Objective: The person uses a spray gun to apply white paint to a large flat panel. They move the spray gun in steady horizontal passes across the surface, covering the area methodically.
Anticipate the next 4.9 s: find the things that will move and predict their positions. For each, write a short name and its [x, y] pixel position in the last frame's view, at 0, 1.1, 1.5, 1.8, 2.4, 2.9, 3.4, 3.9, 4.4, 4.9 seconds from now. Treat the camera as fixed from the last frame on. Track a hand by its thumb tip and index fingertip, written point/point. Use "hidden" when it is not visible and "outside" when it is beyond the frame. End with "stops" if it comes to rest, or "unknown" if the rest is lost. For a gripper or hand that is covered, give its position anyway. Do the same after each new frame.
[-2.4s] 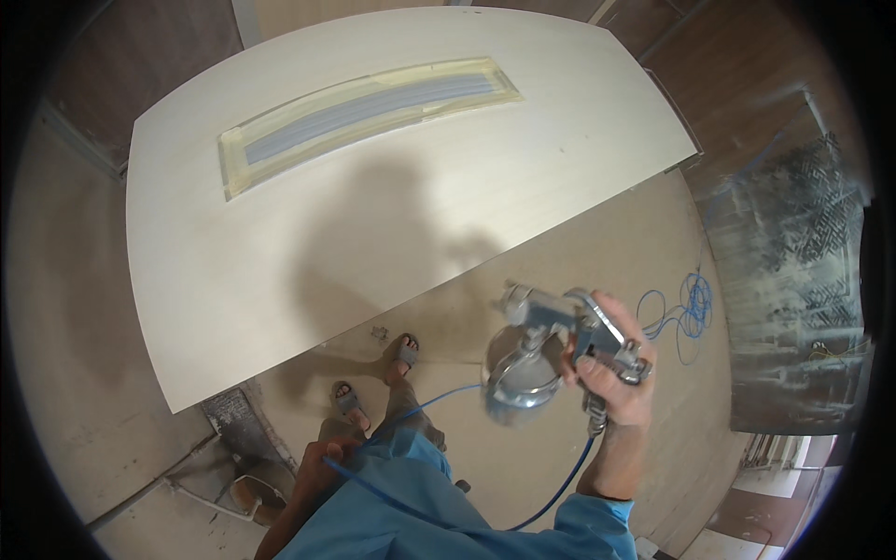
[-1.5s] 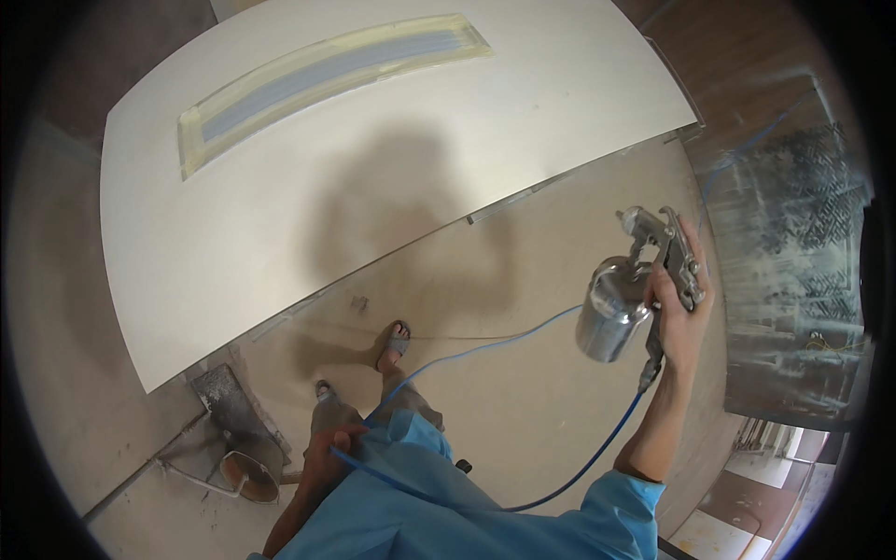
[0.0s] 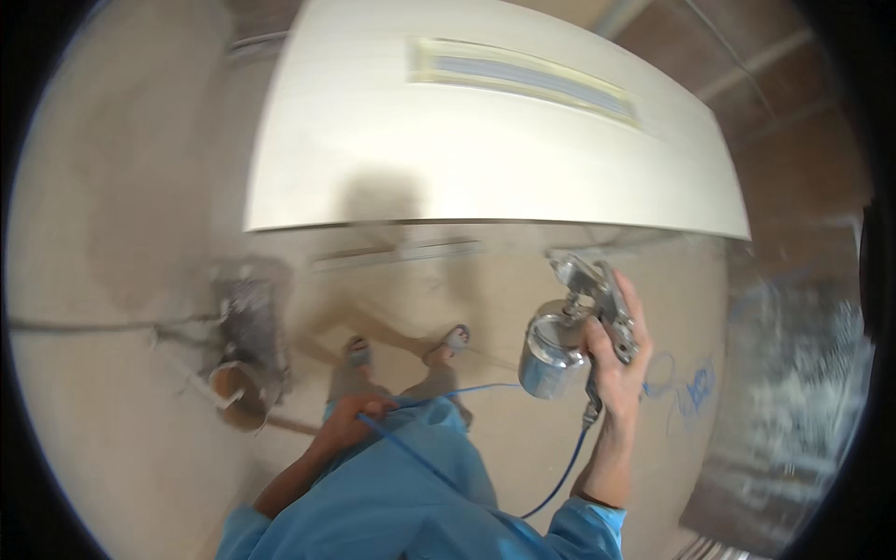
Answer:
metal spray gun with paint cup: [574, 319] [717, 257] [714, 231] [734, 224] [706, 249] [675, 319] [646, 355] [313, 397] [309, 404] [221, 368]
blue air hose: [441, 476] [652, 354] [660, 330] [666, 310] [625, 346] [560, 441] [484, 472] [330, 486] [279, 468] [247, 451]
left hand: [389, 402]/[400, 404] [623, 292]/[612, 300] [631, 268]/[616, 281] [629, 246]/[612, 264] [603, 295]/[597, 299] [533, 375]/[513, 376] [431, 411]/[428, 410] [266, 428]/[288, 428] [238, 420]/[255, 415] [200, 404]/[231, 406]
right hand: [592, 320]/[611, 276] [724, 268]/[729, 249] [722, 238]/[725, 225] [740, 223]/[749, 213] [715, 260]/[718, 243] [681, 315]/[697, 287] [661, 360]/[684, 328] [329, 421]/[335, 373] [311, 417]/[339, 380] [229, 378]/[224, 330]

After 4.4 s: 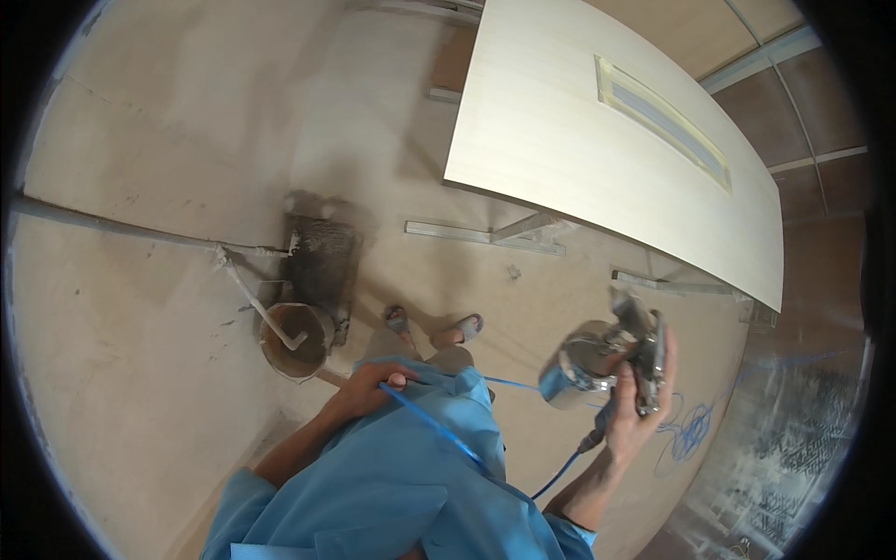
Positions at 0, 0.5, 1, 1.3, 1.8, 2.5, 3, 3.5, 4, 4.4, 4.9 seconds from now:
metal spray gun with paint cup: [610, 353] [542, 312] [562, 65] [607, 106] [368, 29] outside outside outside outside outside outside
blue air hose: [451, 438] [424, 420] [416, 315] [409, 214] [316, 44] outside outside outside outside outside outside
left hand: [410, 381]/[415, 376] [367, 360]/[383, 363] [334, 222]/[354, 251] [378, 146]/[376, 176] [326, 7]/[331, 11] outside outside outside outside outside outside
right hand: [620, 364]/[657, 328] [563, 323]/[584, 269] [584, 72]/[624, 47] [636, 100]/[668, 115] [360, 12]/[388, 23] outside outside outside outside outside outside

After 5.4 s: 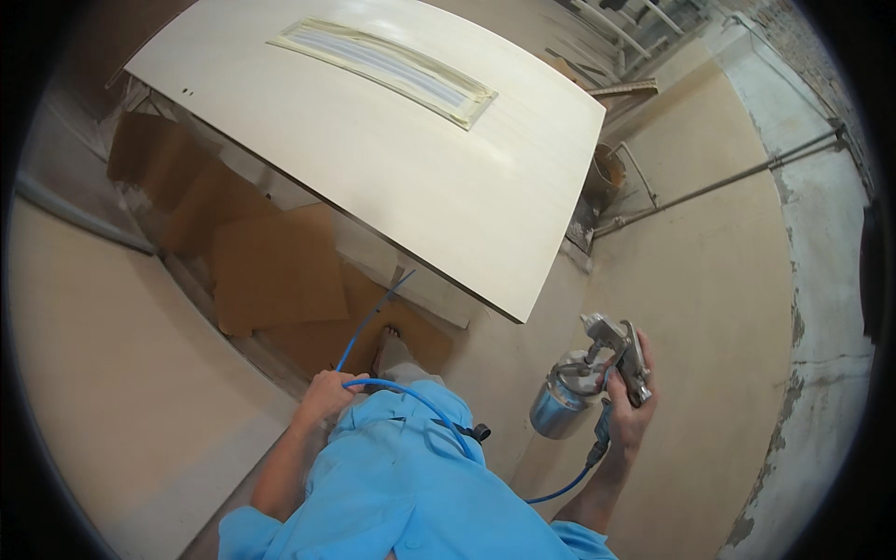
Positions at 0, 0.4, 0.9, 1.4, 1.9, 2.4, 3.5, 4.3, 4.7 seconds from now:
metal spray gun with paint cup: [591, 371] [638, 263] [613, 375] [645, 241] [659, 273] [634, 202] [631, 260] [671, 280] [643, 348]
blue air hose: [441, 416] [477, 412] [476, 457] [550, 417] [583, 399] [588, 388] [576, 385] [596, 398] [537, 421]
left hand: [365, 380]/[360, 383] [358, 391]/[346, 397] [394, 405]/[380, 409] [472, 415]/[456, 424] [507, 407]/[494, 417] [512, 400]/[499, 409] [483, 404]/[482, 403] [512, 408]/[499, 417] [504, 419]/[491, 425]
right hand: [615, 368]/[638, 327] [650, 263]/[676, 226] [645, 388]/[659, 330] [655, 244]/[669, 203] [676, 274]/[666, 235] [645, 200]/[647, 159] [651, 268]/[635, 222] [685, 287]/[685, 251] [672, 357]/[660, 315]

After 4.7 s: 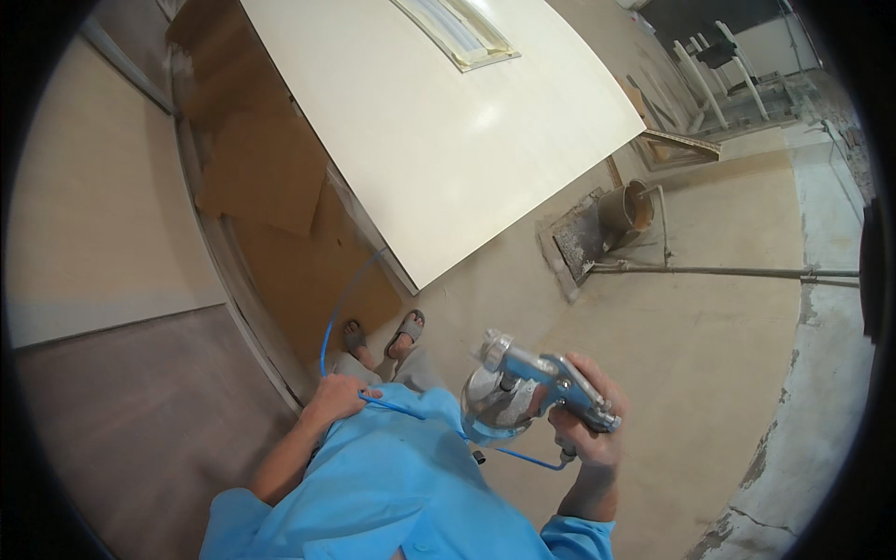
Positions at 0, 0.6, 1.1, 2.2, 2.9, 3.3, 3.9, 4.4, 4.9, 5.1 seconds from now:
metal spray gun with paint cup: [521, 385] [674, 278] [598, 331] [635, 309] [292, 234] [254, 108] [299, 108] [227, 57] [249, 5] [288, 27]
blue air hose: [413, 414] [536, 399] [465, 382] [478, 379] [241, 361] [176, 181] [225, 250] [177, 202] [173, 151] [171, 161]
left hand: [379, 393]/[366, 395] [440, 385]/[423, 393] [451, 377]/[433, 384] [365, 360]/[361, 358] [245, 222]/[284, 236] [220, 124]/[255, 125] [215, 218]/[223, 246] [200, 128]/[205, 126] [188, 96]/[186, 97] [185, 91]/[180, 91]
right hand: [556, 418]/[564, 355] [683, 292]/[702, 263] [622, 359]/[613, 313] [676, 307]/[679, 292] [273, 237]/[305, 202] [223, 97]/[262, 74] [303, 93]/[334, 101] [227, 52]/[231, 56] [243, 7]/outside [287, 24]/[325, 21]

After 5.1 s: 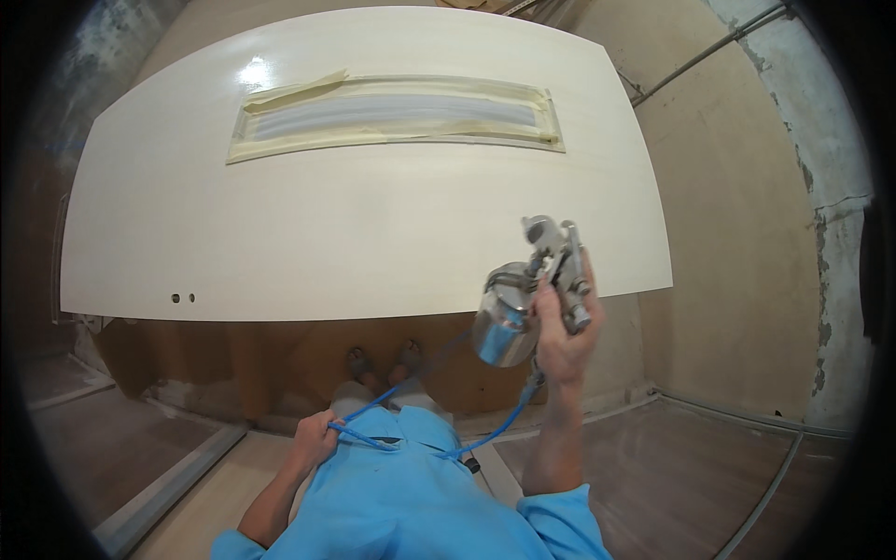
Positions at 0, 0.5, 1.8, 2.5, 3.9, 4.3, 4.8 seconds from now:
metal spray gun with paint cup: [532, 286] [608, 304] [613, 452] [596, 439] [586, 442] [582, 448] [609, 361]
blue air hose: [448, 452] [450, 441] [434, 460] [408, 437] [439, 484] [435, 498] [471, 458]
left hand: [341, 421]/[331, 426] [341, 426]/[336, 428] [465, 136]/[475, 136] [502, 151]/[523, 156] [492, 119]/[482, 135] [477, 131]/[482, 145] [418, 474]/[424, 465]
right hand: [547, 288]/[568, 248] [631, 290]/[642, 274] [634, 462]/[644, 439] [620, 458]/[629, 449] [602, 461]/[623, 448] [603, 471]/[623, 455] [648, 367]/[656, 348]

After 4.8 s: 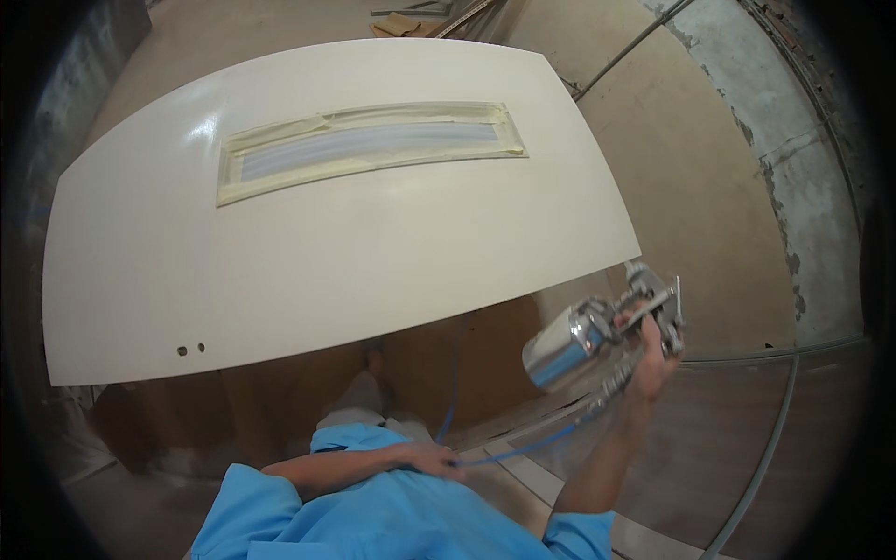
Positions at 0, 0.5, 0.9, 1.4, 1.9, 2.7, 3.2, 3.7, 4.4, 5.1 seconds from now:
metal spray gun with paint cup: [610, 325] [519, 304] [451, 329] [308, 352] [263, 353] [350, 336] [248, 359] [445, 307] [513, 289] [227, 358]
blue air hose: [504, 454] [452, 444] [427, 474] [377, 483] [325, 478] [369, 484] [336, 504] [405, 472] [424, 444] [308, 487]
left hand: [460, 481]/[461, 473] [389, 469]/[381, 466] [362, 491]/[358, 486] [309, 506]/[312, 499] [267, 511]/[266, 514] [304, 507]/[300, 505] [284, 513]/[281, 507] [337, 499]/[327, 497] [364, 484]/[361, 477] [248, 482]/[258, 484]
right hand: [644, 320]/[646, 304] [549, 293]/[545, 291] [481, 322]/[475, 320] [317, 352]/[335, 301] [270, 359]/[284, 310] [361, 341]/[381, 292] [256, 361]/[265, 313] [461, 299]/[487, 258] [535, 281]/[560, 250] [232, 360]/[234, 302]

